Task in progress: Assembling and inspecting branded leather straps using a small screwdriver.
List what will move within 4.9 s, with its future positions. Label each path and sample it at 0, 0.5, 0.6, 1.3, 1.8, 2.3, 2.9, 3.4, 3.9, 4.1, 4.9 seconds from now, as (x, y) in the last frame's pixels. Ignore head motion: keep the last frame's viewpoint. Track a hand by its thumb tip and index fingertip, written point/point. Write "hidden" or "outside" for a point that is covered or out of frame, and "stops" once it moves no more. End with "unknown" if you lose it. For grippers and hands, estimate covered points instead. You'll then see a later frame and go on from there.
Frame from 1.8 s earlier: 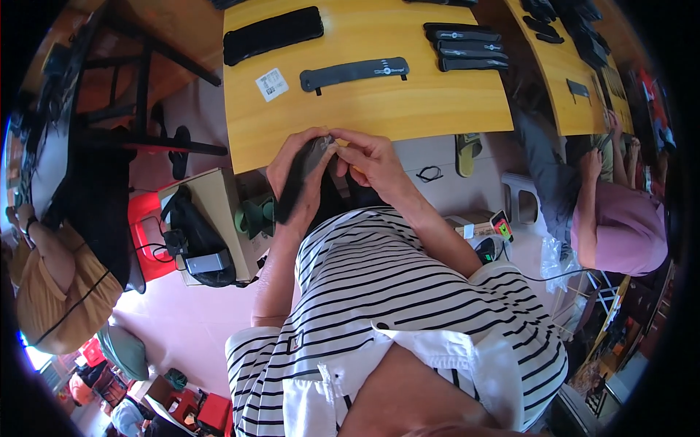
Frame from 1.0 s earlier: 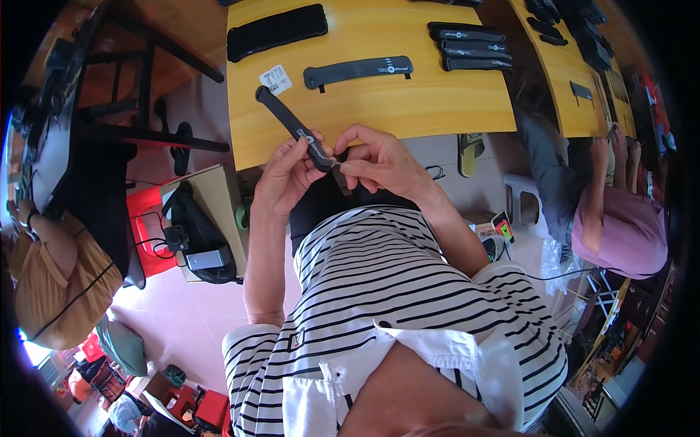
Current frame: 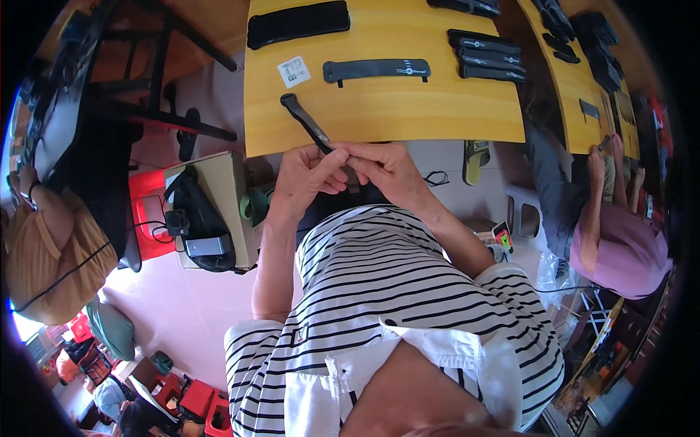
gray logo strap: (311, 126) (317, 122) (317, 118) (329, 110) (362, 103) (428, 30) outside (393, 42) (371, 127) (373, 125) (384, 103)
gray logo strap: hidden hidden hidden hidden hidden (395, 99) (276, 104) (273, 97) stops
small orange-handled screwdriver: hidden hidden hidden hidden hidden (453, 26) outside (485, 114) (449, 138) (451, 146) (457, 114)
left hand: (336, 144)/(341, 161) (337, 161)/(342, 178) (334, 161)/(342, 179) (332, 176)/(339, 188) (361, 157)/(368, 179) (359, 156)/(360, 179) (281, 143)/(299, 156) (327, 136)/(358, 155) (359, 113)/(374, 113) (364, 110)/(381, 111) (334, 96)/(345, 93)
right hand: (352, 160)/(336, 143) (353, 159)/(335, 150) (355, 157)/(336, 153) (343, 189)/(350, 177) (378, 130)/(382, 150) outside/(467, 6) outside (454, 100)/(449, 91) (430, 142)/(426, 133) (434, 139)/(428, 140) (440, 106)/(440, 105)

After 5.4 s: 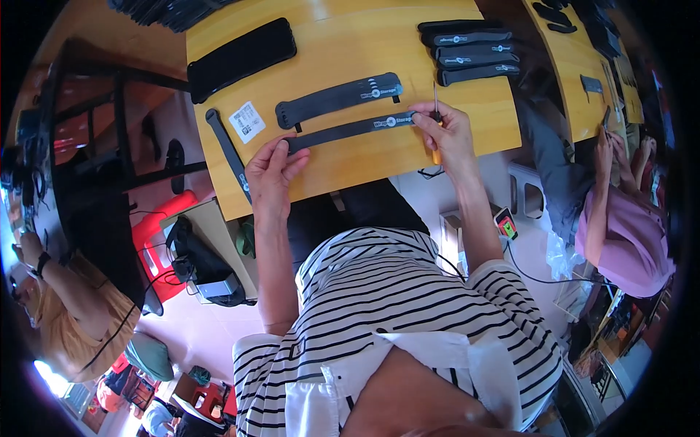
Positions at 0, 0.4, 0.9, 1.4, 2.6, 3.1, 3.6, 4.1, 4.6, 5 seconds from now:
gray logo strap: (348, 130) (343, 113) (341, 110) (342, 109) (341, 109) (340, 108) (339, 108) (340, 105) stops
small orange-handled screwdriver: (436, 120) (427, 97) (422, 93) (424, 92) (418, 90) (420, 91) (417, 89) (413, 84) (382, 41) (375, 61)
left hand: (283, 141)/(289, 133) (282, 127)/(281, 125) (283, 124)/(281, 125) (285, 123)/(282, 125) (282, 123)/(279, 126) (283, 121)/(280, 125) (282, 122)/(279, 125) (281, 119)/(277, 122) (321, 96)/(294, 73) unknown
right hand: (414, 115)/(411, 109) (403, 98)/(401, 93) (400, 94)/(399, 89) (401, 93)/(402, 87) (399, 93)/(401, 89) (400, 92)/(403, 89) (399, 92)/(402, 89) (400, 89)/(405, 88) (377, 49)/(385, 47) (347, 60)/(357, 53)

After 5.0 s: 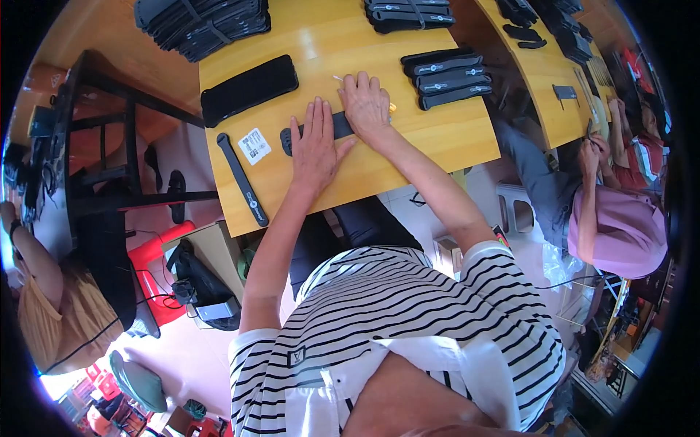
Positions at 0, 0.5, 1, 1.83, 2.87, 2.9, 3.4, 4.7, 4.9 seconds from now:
gray logo strap: (242, 179) (242, 179) (228, 150) (264, 182) (251, 191) (251, 191) (245, 189) (263, 249) (279, 261)
small orange-handled screwdriver: (365, 93) (386, 89) (385, 74) hidden (333, 217) (333, 217) (332, 218) (333, 214) (344, 239)
right hand: (342, 92)/(350, 86) (365, 86)/(374, 82) (382, 80)/(386, 77) (311, 217)/(314, 201) (340, 222)/(318, 199) (340, 222)/(318, 200) (340, 224)/(318, 203) (331, 215)/(320, 188) (331, 215)/(319, 190)

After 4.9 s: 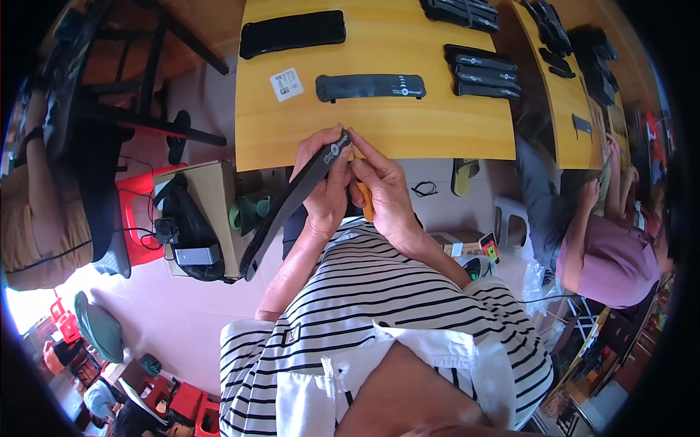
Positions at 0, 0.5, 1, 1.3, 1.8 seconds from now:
gray logo strap: (290, 199) (289, 191) (283, 171) (284, 171) (302, 187)
left hand: (343, 148)/(332, 136) (350, 157)/(346, 139) (350, 144)/(342, 129) (343, 135)/(336, 123) (347, 135)/(344, 126)
right hand: (356, 162)/(349, 135) (375, 166)/(360, 132) (366, 155)/(366, 124) (367, 153)/(366, 124) (367, 144)/(367, 117)

